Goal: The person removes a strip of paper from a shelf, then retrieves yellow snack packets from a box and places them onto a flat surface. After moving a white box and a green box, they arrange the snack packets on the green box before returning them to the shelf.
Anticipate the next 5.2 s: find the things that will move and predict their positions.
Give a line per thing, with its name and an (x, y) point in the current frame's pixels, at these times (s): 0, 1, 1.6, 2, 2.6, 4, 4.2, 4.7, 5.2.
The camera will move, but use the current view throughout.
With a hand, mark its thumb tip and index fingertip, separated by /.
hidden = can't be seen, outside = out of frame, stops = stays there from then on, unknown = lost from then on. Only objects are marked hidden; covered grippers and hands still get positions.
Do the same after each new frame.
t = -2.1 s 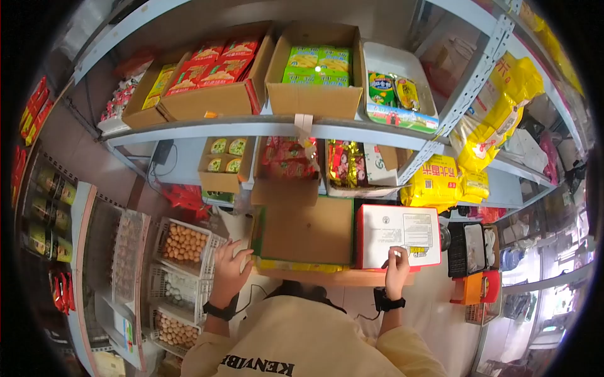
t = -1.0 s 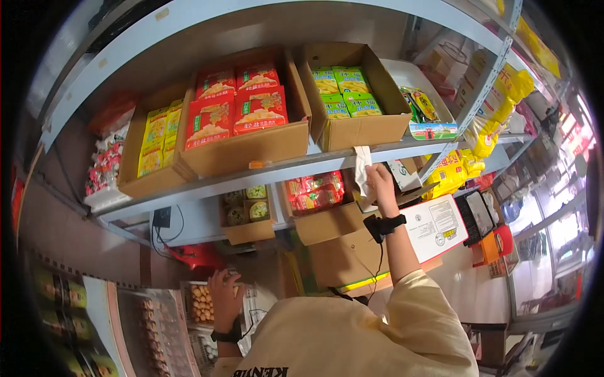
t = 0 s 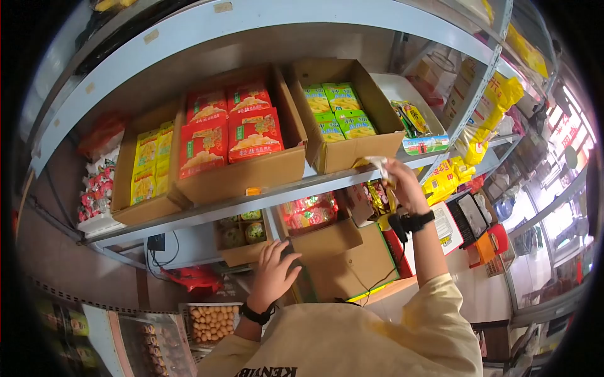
white paper strip: (376, 166) (338, 173) (319, 169) (314, 165) (326, 168) (309, 162) (312, 165) (314, 171) (314, 171)
left hand: (298, 268)/(298, 255) (328, 176)/(330, 178) (315, 192)/(312, 179) (321, 196)/(322, 174) (327, 190)/(319, 169) (315, 180)/(317, 175) (314, 184)/(317, 176) (336, 267)/(342, 238) (364, 293)/(365, 272)
right hand: (388, 165)/(382, 162) (353, 200)/(352, 187) (327, 185)/(322, 168) (333, 184)/(328, 167) (335, 192)/(334, 170) (348, 193)/(354, 174) (364, 231)/(370, 217) (392, 291)/(396, 288) (444, 313)/(450, 308)

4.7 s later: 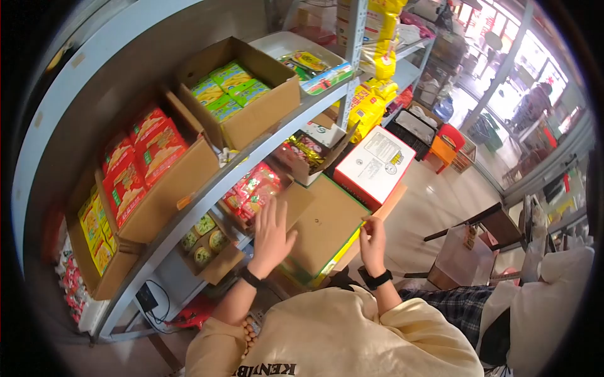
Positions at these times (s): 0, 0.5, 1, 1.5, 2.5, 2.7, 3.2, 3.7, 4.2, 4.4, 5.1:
left hand: (294, 232)/(283, 202) (336, 243)/(326, 223) (362, 227)/(349, 212) (308, 243)/(289, 231) (258, 285)/(228, 288) (216, 288)/(185, 287) (109, 294)/(89, 287) (100, 262)/(98, 263) (97, 265)/(96, 261) (93, 268)/(90, 262) (105, 258)/(106, 255)
right hand: (362, 228)/(364, 223) (428, 224)/(430, 216) (441, 182)/(439, 176) (394, 178)/(390, 173) (331, 195)/(320, 192) (298, 222)/(292, 219) (127, 290)/(124, 289) (105, 264)/(110, 257) (104, 265)/(108, 262) (97, 256)/(102, 253) (110, 258)/(115, 251)

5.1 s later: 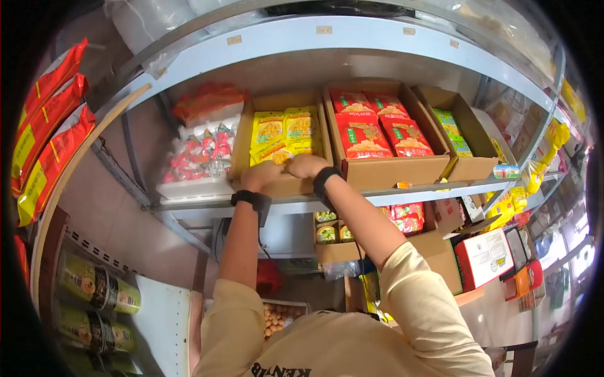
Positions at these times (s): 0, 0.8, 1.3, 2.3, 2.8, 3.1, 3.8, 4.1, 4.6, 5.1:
yellow snack packet: (274, 154) (273, 141) (396, 246) (452, 261) stops
yellow snack packet: hidden hidden hidden hidden hidden hidden (298, 151) (295, 155) (289, 154) (284, 146)
left hand: (283, 166)/(277, 164) (258, 147)/(260, 131) (385, 258)/(375, 225) (446, 267)/(442, 262) (426, 283)/(427, 281) (419, 265)/(422, 261) (286, 160)/(282, 151) (289, 164)/(288, 162) (281, 166)/(279, 167) (272, 154)/(271, 148)
right hand: (289, 170)/(292, 168) (291, 147)/(301, 138) (410, 264)/(404, 257) (461, 267)/(461, 263) (446, 281)/(444, 280) (425, 260)/(422, 257) (298, 171)/(302, 172) (292, 169)/(293, 170) (290, 171)/(292, 173) (292, 162)/(303, 150)

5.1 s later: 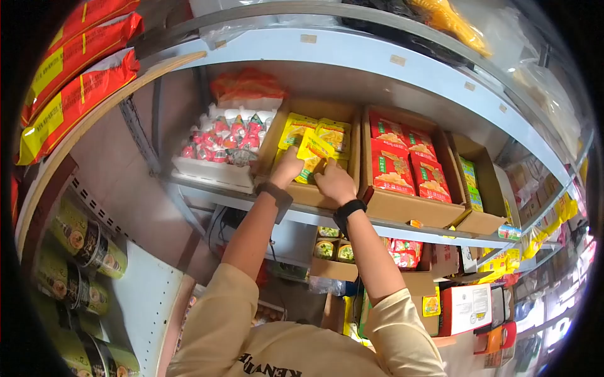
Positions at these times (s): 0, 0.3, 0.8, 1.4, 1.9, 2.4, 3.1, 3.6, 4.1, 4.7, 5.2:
yellow snack packet: (313, 155) (303, 134) (391, 233) (396, 343) (407, 316) (410, 311) stops
left hand: (299, 159)/(299, 153) (291, 142)/(288, 133) (373, 234)/(377, 225) (396, 333)/(395, 334) (408, 310)/(406, 309) (399, 306)/(399, 293) (398, 262)/(402, 255) (390, 265)/(401, 253) (399, 263)/(406, 254) (399, 267)/(405, 252) (401, 273)/(409, 260)
right hand: (320, 174)/(332, 164) (325, 165)/(331, 162) (405, 259)/(404, 253) (404, 355)/(403, 355) (423, 324)/(425, 319) (409, 321)/(411, 318) (400, 333)/(401, 331) (411, 334)/(409, 334) (402, 328)/(401, 324) (425, 282)/(429, 274) (421, 279)/(430, 260)

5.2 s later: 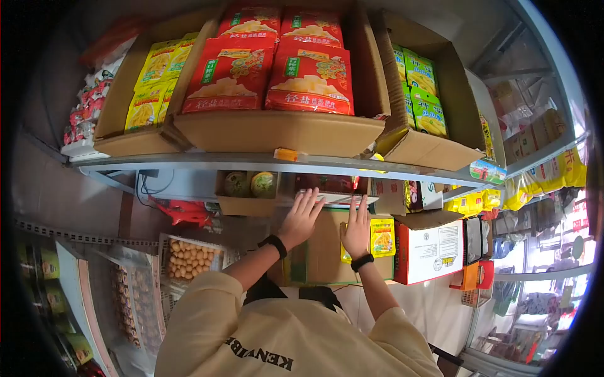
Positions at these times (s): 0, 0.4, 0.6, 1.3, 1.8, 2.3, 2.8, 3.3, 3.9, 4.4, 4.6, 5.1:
white cardboard box with red trim and flap: (332, 192) (329, 193) (330, 194) (326, 192) (325, 193) (329, 193) (332, 192) (340, 182) (353, 199) (352, 199) (355, 199) (353, 193)
left hand: (314, 216)/(323, 199) (309, 198)/(316, 182) (308, 193)/(314, 183) (283, 191)/(286, 197) (280, 194)/(283, 193) (301, 188)/(292, 179) (305, 188)/(297, 185) (318, 197)/(311, 186) (323, 223)/(330, 220) (342, 180)/(341, 172) (340, 173)/(338, 169) (342, 172)/(343, 169)
right hand: (348, 224)/(357, 198) (344, 209)/(346, 188) (344, 209)/(346, 188) (346, 210)/(347, 188) (346, 209)/(348, 189) (348, 217)/(353, 197) (355, 220)/(359, 198) (343, 235)/(362, 226) (350, 245)/(358, 233) (348, 243)/(357, 231) (349, 239)/(359, 227) (342, 221)/(356, 205)

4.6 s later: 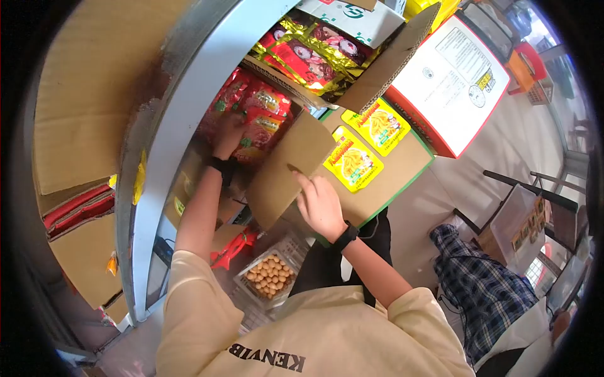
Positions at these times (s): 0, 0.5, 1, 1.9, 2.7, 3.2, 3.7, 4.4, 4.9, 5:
white cardboard box with red trim and flap: (268, 141) (259, 139) (267, 138) (257, 132) (264, 133) (254, 140) stops
red snack packet: hidden hidden (249, 94) (232, 113) (246, 105) (233, 132) stops
left hand: (244, 123)/(240, 121) (246, 119)/(242, 116) (262, 123)/(248, 101) (225, 100)/(215, 75) (242, 136)/(229, 112) (235, 236)/(219, 213) (132, 353)/(118, 351) (101, 307)/(97, 298) (110, 280)/(112, 269) (112, 280)/(113, 269)
right hand: (303, 196)/(295, 175) (271, 188)/(260, 160) (277, 194)/(274, 171) (261, 156)/(249, 140) (261, 150)/(253, 136) (257, 185)/(253, 169) (147, 354)/(140, 349) (105, 327)/(107, 311) (107, 301)/(113, 291) (107, 306)/(112, 294)

